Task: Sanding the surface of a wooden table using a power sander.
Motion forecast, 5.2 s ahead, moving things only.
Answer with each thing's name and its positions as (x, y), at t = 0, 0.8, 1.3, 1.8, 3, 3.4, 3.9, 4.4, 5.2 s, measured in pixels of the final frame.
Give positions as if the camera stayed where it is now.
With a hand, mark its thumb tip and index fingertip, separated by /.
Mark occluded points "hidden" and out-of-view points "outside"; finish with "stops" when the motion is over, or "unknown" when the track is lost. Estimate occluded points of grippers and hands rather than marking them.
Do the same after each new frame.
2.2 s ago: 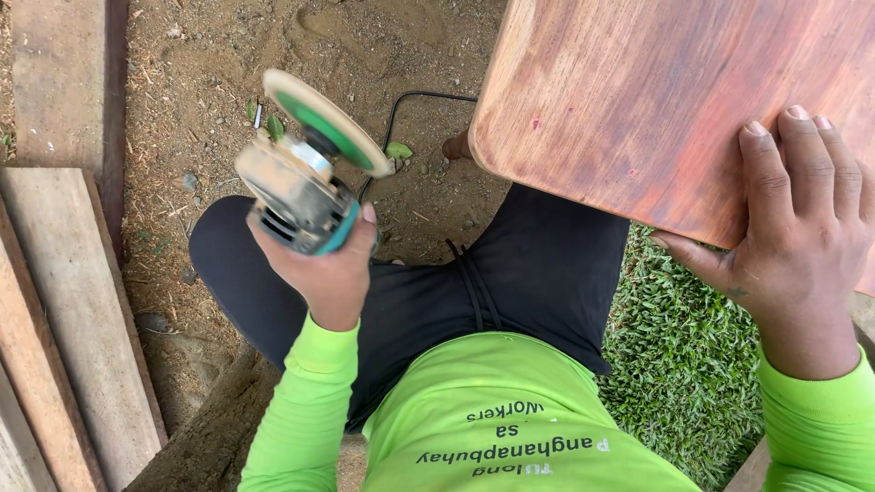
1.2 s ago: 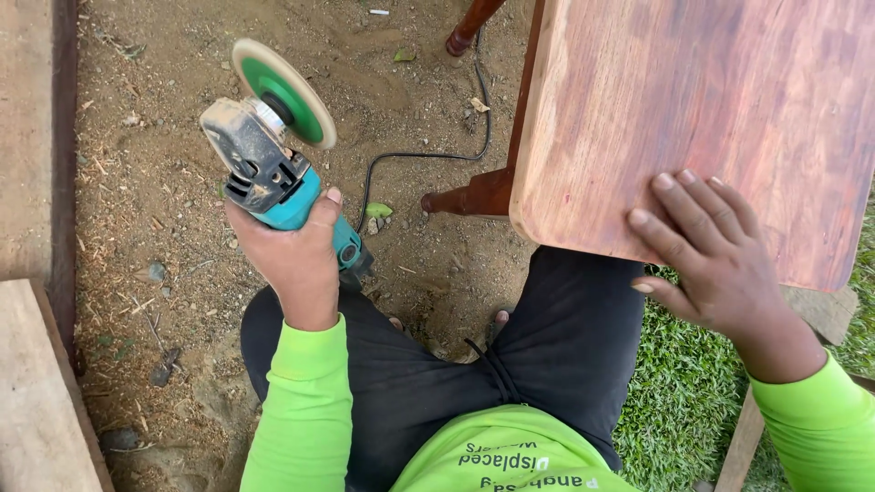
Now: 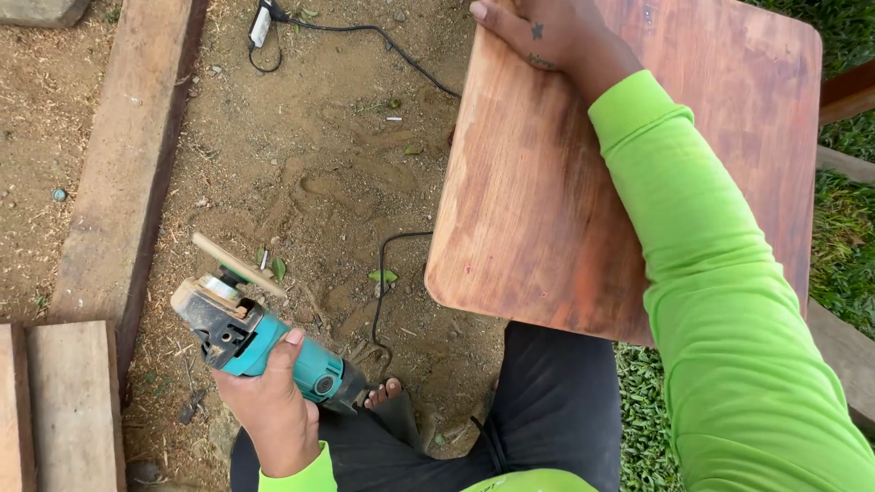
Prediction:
teal power sander with green disc: (253, 339) (228, 401) (254, 279) (164, 159) outside outside outside outside hidden
left hand: (294, 335)/(248, 318) (291, 405)/(238, 371) (313, 284)/(252, 256) (224, 175)/(196, 153) (46, 19)/(117, 67) outside/(83, 152) outside/(100, 269) outside/(120, 327) unknown
right hand: (482, 29)/(511, 22) (527, 246)/(490, 175) (562, 331)/(534, 254) (473, 352)/(458, 253) (199, 478)/(140, 156) outside/(64, 263) outside outside unknown

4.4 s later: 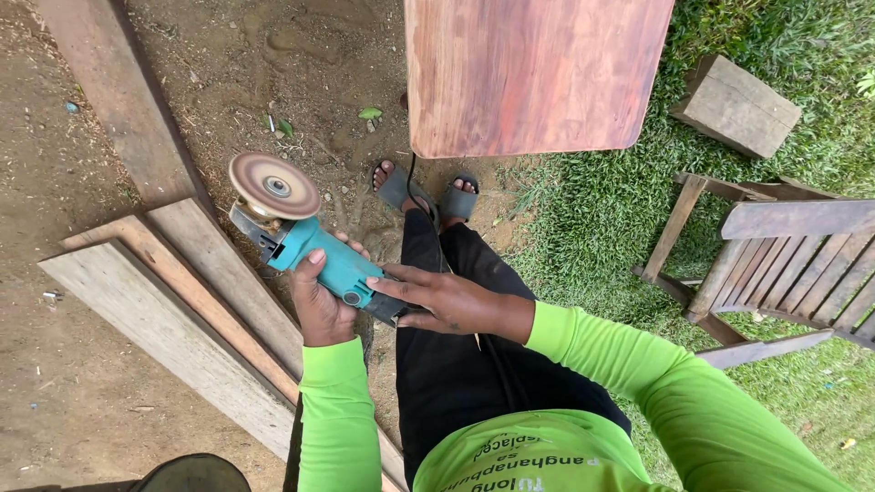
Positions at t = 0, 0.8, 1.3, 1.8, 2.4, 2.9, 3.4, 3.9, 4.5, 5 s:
teal power sander with green disc: (301, 246) (303, 187) outside outside outside outside outside outside outside outside
left hand: (319, 255)/(319, 227) (358, 206)/(292, 179) outside outside outside outside outside outside outside outside
right hand: (403, 328)/(369, 283) (354, 303)/(361, 208) (121, 45)/outside outside outside outside outside outside outside outside

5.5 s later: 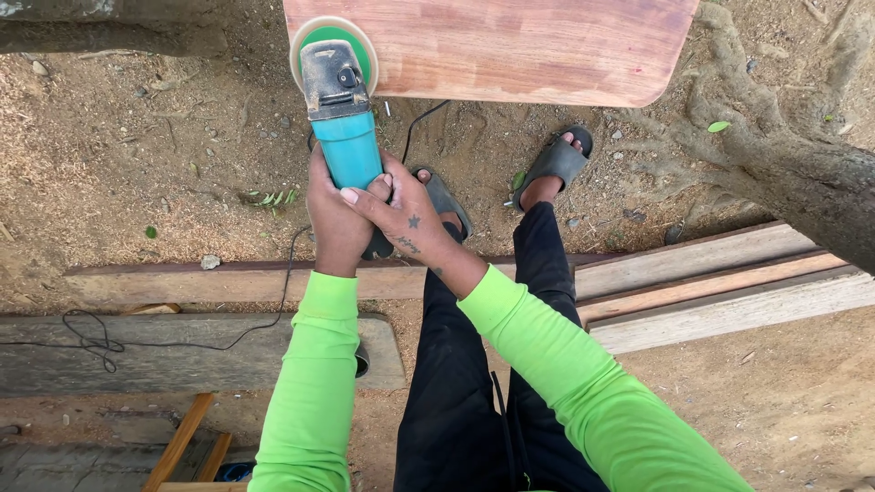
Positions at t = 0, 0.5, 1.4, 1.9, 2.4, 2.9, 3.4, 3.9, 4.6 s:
teal power sander with green disc: (340, 116) (394, 126) (364, 125) (464, 132) (508, 134) (481, 127) (554, 131) (590, 135) (512, 133)
left hand: (388, 176)/(338, 134) (431, 185)/(385, 142) (408, 180)/(362, 142) (491, 193)/(442, 141) (531, 193)/(482, 141) (516, 188)/(466, 141) (576, 194)/(530, 138) (605, 199)/(557, 140) (546, 191)/(493, 143)
right hand: (349, 194)/(352, 152) (395, 201)/(403, 158) (372, 199)/(374, 155) (456, 202)/(460, 164) (494, 205)/(497, 167) (484, 201)/(486, 158) (541, 200)/(538, 166) (570, 205)/(565, 168) (512, 205)/(514, 160)

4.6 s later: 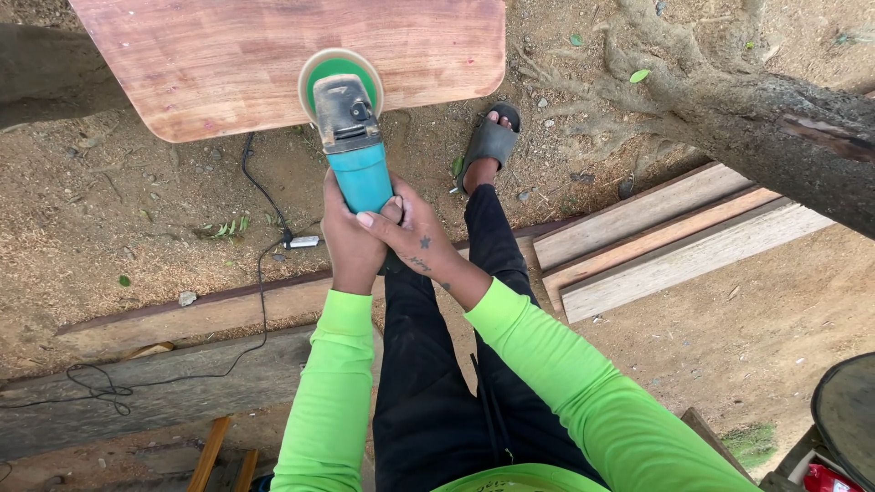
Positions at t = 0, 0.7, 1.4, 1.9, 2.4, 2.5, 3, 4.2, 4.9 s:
teal power sander with green disc: (353, 148) (413, 134) (473, 118) (322, 125) (365, 139) (385, 142) (266, 164) (162, 186) (205, 157)
left hand: (399, 197)/(342, 160) (450, 187)/(396, 146) (494, 180)/(441, 127) (376, 174)/(320, 142) (401, 189)/(343, 150) (418, 195)/(362, 151) (324, 205)/(264, 177) (228, 222)/(172, 197) (260, 206)/(203, 173)
right hand: (364, 219)/(371, 171) (419, 203)/(422, 161) (462, 189)/(469, 148) (341, 198)/(347, 149) (369, 211)/(372, 172) (383, 210)/(391, 164) (288, 230)/(294, 184) (189, 250)/(193, 206) (223, 224)/(235, 184)

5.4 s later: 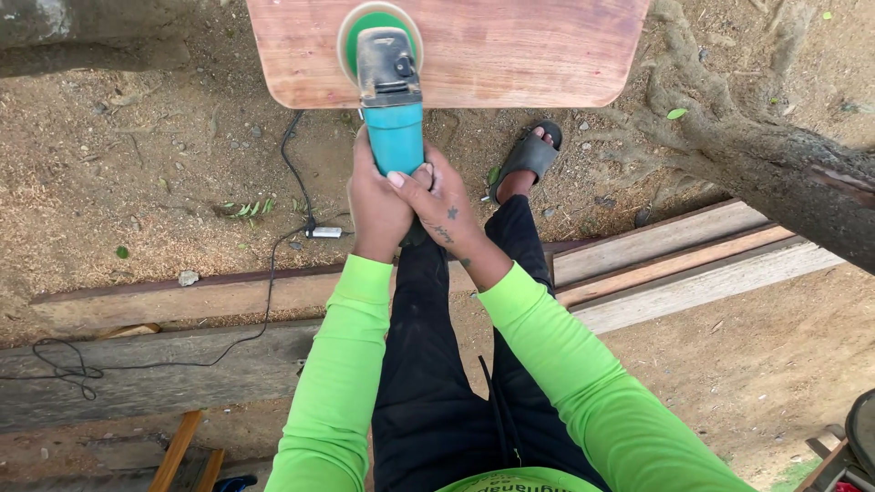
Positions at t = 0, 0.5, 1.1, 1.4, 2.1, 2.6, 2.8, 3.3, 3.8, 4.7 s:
teal power sander with green disc: (391, 105) (324, 98) (458, 84) (372, 86) (509, 122) (381, 132) (413, 134) (498, 133) (491, 132) (604, 108)
left hand: (425, 164)/(369, 120) (378, 155)/(321, 117) (477, 153)/(422, 99) (416, 149)/(358, 107) (519, 185)/(472, 125) (428, 185)/(374, 145) (450, 189)/(397, 147) (525, 190)/(477, 144) (523, 186)/(469, 145) (619, 169)/(568, 116)
right hand: (390, 179)/(394, 140) (343, 172)/(349, 129) (445, 158)/(447, 121) (383, 161)/(391, 120) (486, 187)/(488, 156) (397, 202)/(400, 161) (419, 206)/(423, 164) (495, 199)/(494, 164) (496, 202)/(490, 163) (594, 173)/(589, 138)

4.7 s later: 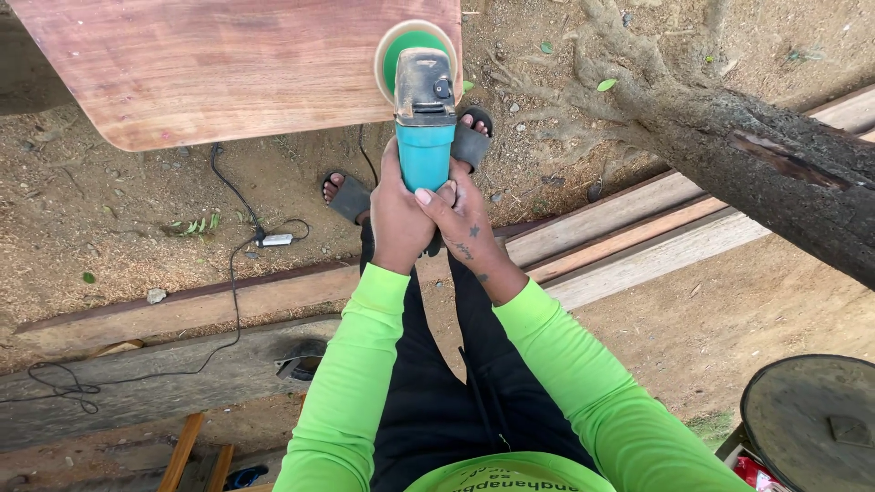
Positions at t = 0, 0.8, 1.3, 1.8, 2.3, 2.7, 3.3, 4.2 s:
teal power sander with green disc: (425, 123) (391, 74) (341, 84) (420, 92) (421, 98) (245, 81) (227, 62) (372, 38)
left hand: (451, 183)/(395, 133) (425, 135)/(366, 91) (395, 142)/(332, 105) (452, 154)/(393, 105) (447, 160)/(390, 109) (300, 146)/(239, 105) (276, 132)/(218, 88) (400, 115)/(346, 53)
right hand: (419, 192)/(424, 152) (392, 155)/(395, 113) (360, 161)/(361, 116) (420, 165)/(423, 126) (412, 169)/(415, 130) (265, 162)/(277, 119) (234, 149)/(249, 106) (363, 125)/(374, 87)

